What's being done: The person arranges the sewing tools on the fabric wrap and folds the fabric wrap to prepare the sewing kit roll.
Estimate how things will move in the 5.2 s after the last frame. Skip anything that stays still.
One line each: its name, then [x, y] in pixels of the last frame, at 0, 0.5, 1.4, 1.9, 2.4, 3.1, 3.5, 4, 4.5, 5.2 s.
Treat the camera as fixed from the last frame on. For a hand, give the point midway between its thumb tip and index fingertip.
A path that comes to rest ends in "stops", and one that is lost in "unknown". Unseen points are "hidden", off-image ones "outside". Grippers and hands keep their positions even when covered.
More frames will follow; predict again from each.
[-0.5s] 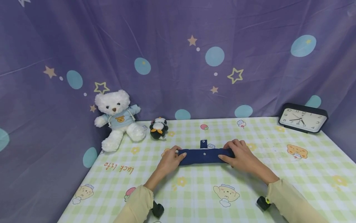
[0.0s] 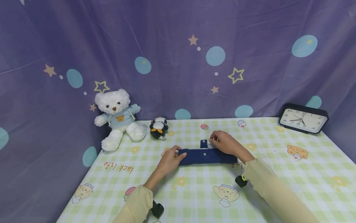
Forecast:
left hand: [181, 151] [181, 151] [181, 151] [181, 150] [196, 157] stops
right hand: [206, 141] [200, 139] [199, 149] [199, 149] [200, 149] [200, 153] [200, 154] [200, 154] [200, 155] [201, 160]

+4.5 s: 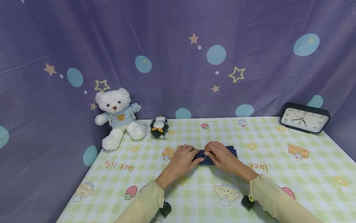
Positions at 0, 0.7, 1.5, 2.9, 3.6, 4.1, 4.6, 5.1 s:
left hand: [197, 156] [197, 156] [197, 157] [178, 153] [177, 151] [179, 152] [179, 150] [182, 150]
right hand: [201, 154] [201, 159] [202, 164] [228, 153] stops

